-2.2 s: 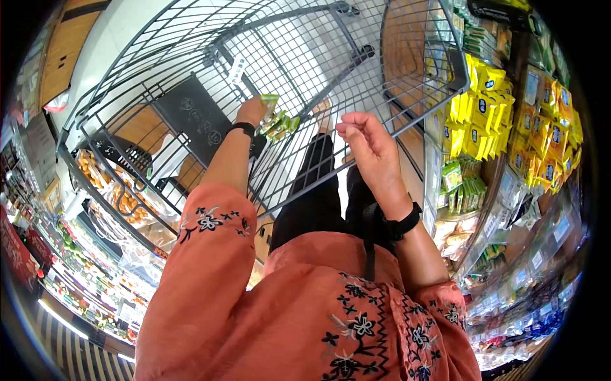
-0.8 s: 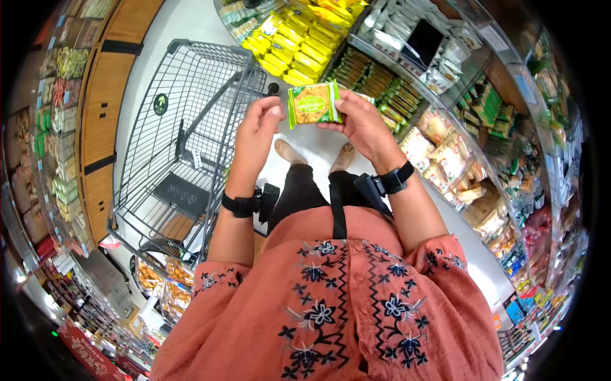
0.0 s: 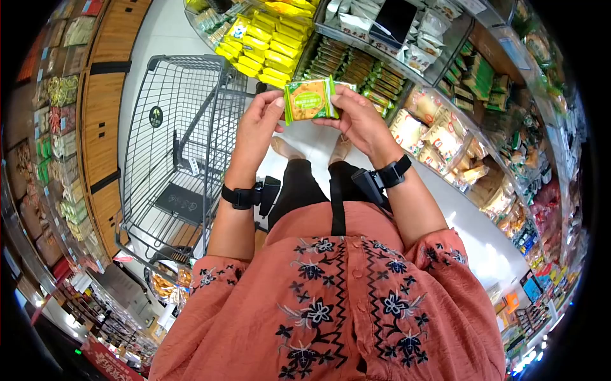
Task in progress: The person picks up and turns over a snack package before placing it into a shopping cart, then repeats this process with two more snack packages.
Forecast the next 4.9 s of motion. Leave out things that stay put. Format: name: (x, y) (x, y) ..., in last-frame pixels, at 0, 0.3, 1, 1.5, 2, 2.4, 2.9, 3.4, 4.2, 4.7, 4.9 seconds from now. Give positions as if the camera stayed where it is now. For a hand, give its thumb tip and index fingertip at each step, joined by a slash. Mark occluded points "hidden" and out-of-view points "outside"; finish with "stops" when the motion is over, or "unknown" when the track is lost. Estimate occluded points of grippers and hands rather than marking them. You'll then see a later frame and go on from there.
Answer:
green cracker packet: (310, 100) (317, 105) (344, 93) stops
green cracker packet: hidden hidden hidden hidden hidden (220, 182) (222, 176) (210, 168) (165, 137) (207, 134) (223, 133)
left hand: (281, 101)/(284, 96) (305, 105)/(305, 102) (339, 89)/(331, 94) (307, 83)/(304, 83) (133, 149)/(137, 151) (207, 172)/(205, 177) (223, 179)/(223, 180) (208, 168)/(214, 167) (167, 150)/(161, 139) (191, 141)/(198, 131) (210, 143)/(215, 129)
right hand: (334, 96)/(323, 88) (341, 102)/(329, 97) (370, 125)/(362, 124) (338, 115)/(333, 117) (212, 135)/(211, 137) (179, 149)/(180, 149) (176, 152)/(178, 151) (178, 152)/(179, 152) (176, 125)/(177, 125) (222, 118)/(215, 118) (241, 118)/(232, 116)

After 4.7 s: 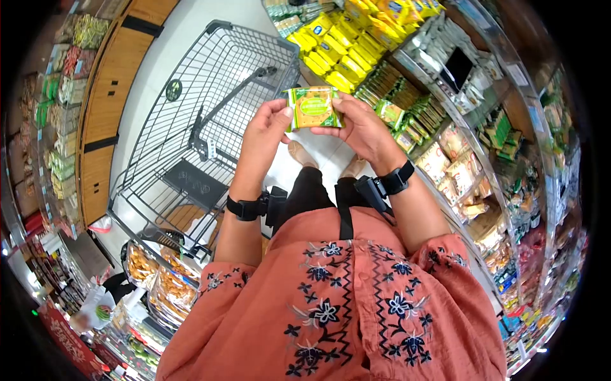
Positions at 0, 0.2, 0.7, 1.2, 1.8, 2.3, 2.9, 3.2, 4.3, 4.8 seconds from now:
green cracker packet: (314, 109) (338, 113) (370, 134) (393, 112) stops
green cracker packet: hidden hidden hidden hidden hidden hidden hidden (209, 170) (245, 165) (230, 155)
left hand: (289, 109)/(290, 103) (320, 118)/(317, 107) (353, 117)/(347, 107) (379, 124)/(371, 110) (356, 122)/(342, 110) (309, 127)/(303, 119) (163, 112)/(168, 112) (195, 135)/(198, 141) (249, 165)/(245, 166) (233, 154)/(234, 156)
right hand: (336, 100)/(324, 97) (362, 106)/(348, 101) (391, 129)/(380, 125) (408, 127)/(404, 125) (397, 117)/(391, 116) (394, 121)/(387, 121) (350, 108)/(343, 113) (252, 116)/(251, 122) (228, 130)/(229, 136) (226, 130)/(226, 136)

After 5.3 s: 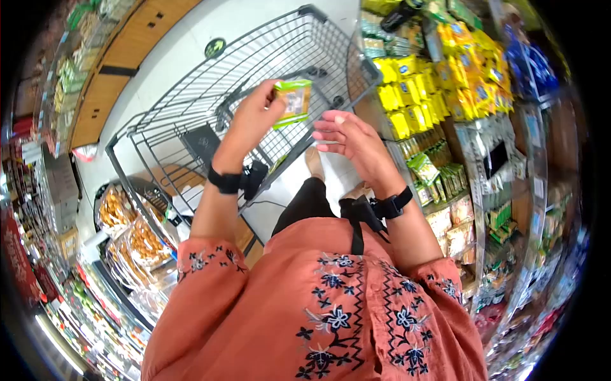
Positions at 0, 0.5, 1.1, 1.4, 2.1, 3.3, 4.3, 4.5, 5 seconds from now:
green cracker packet: (291, 102) (473, 203) (495, 250) (485, 250) (467, 172) (427, 166) stops
green cracker packet: hidden hidden hidden hidden hidden hidden (282, 156) (284, 158) (272, 143)
left hand: (281, 101)/(283, 91) (427, 186)/(432, 166) (467, 226)/(464, 202) (473, 220)/(474, 200) (469, 193)/(459, 168) (266, 96)/(263, 92) (284, 158)/(271, 165) (288, 160)/(275, 167) (270, 141)/(268, 145)
right hand: (341, 117)/(326, 117) (475, 179)/(457, 162) (500, 223)/(489, 205) (496, 227)/(486, 215) (465, 179)/(462, 175) (425, 182)/(419, 180) (314, 128)/(312, 135) (325, 135)/(322, 141) (342, 151)/(336, 154)

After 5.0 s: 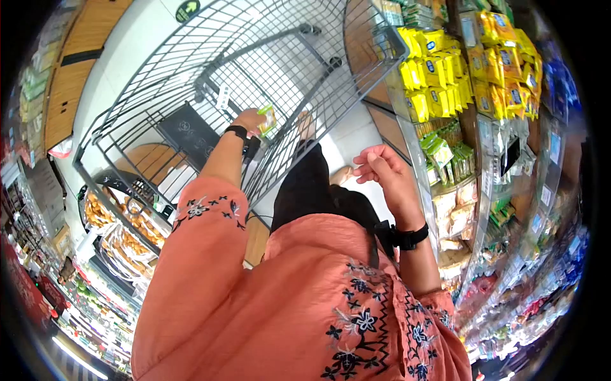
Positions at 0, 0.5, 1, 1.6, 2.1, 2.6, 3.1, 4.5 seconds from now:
green cracker packet: (266, 119) (423, 190) (479, 277) (467, 278) (460, 286) (460, 274) (480, 228) (481, 229)
left hand: (264, 117)/(262, 121) (419, 204)/(416, 172) (464, 282)/(481, 276) (465, 287)/(467, 269) (457, 292)/(462, 275) (459, 281)/(462, 263) (480, 233)/(479, 205) (480, 243)/(470, 226)
right hand: (373, 155)/(365, 157) (459, 250)/(451, 241) (476, 287)/(473, 269) (476, 282)/(474, 273) (470, 288)/(468, 280) (468, 277)/(466, 268) (493, 235)/(491, 212) (493, 226)/(488, 216)

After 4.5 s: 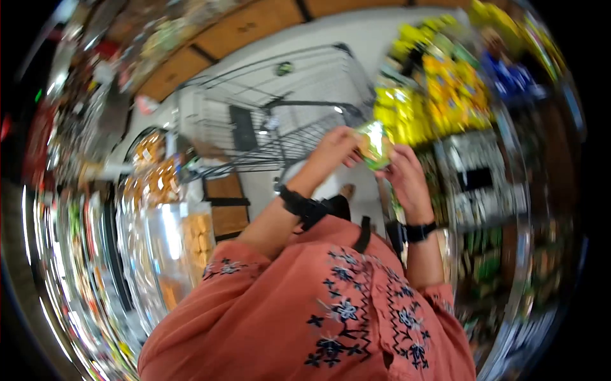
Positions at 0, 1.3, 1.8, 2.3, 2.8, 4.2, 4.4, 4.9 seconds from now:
green cracker packet: (374, 145) (396, 185) (403, 186) (402, 188) (402, 188) (405, 183) (405, 183) (406, 188)
left hand: (359, 135)/(361, 138) (399, 168)/(395, 172) (403, 178)/(399, 181) (402, 181)/(396, 181) (402, 182)/(397, 183) (404, 180)/(401, 181) (404, 180)/(401, 181) (406, 184)/(404, 184)
right hand: (396, 153)/(390, 148) (411, 193)/(408, 191) (409, 212)/(408, 209) (402, 223)/(400, 222) (405, 220)/(402, 216) (417, 220)/(416, 219) stops

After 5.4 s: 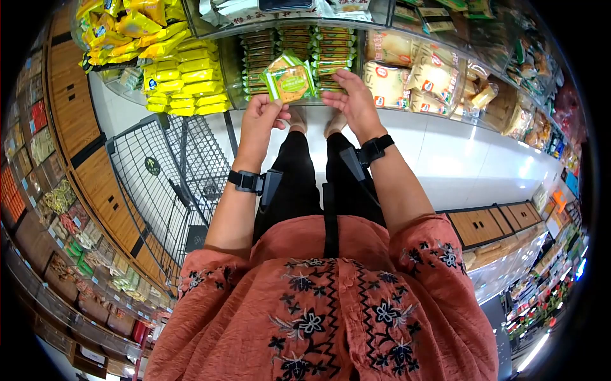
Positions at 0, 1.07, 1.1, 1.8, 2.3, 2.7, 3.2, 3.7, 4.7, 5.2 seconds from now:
green cracker packet: (287, 60) (287, 60) (287, 60) (287, 60) (287, 60) (287, 60) (284, 72) (317, 93) (336, 84) (336, 84)
green cracker packet: (289, 83) (330, 88) (332, 88) (336, 83) (334, 77) stops
left hand: (278, 100)/(279, 101) (326, 100)/(324, 90) (328, 101)/(327, 91) (335, 95)/(336, 82) (329, 85)/(328, 70) (274, 83)/(252, 62) (286, 91)/(264, 66) (312, 102)/(308, 90) (290, 85)/(269, 64) (292, 94)/(282, 83)
right hand: (342, 78)/(337, 72) (344, 78)/(337, 74) (344, 79)/(337, 74) (342, 96)/(345, 79) (349, 78)/(335, 78) (342, 79)/(332, 81) (345, 78)/(332, 78) (350, 82)/(336, 84) stops

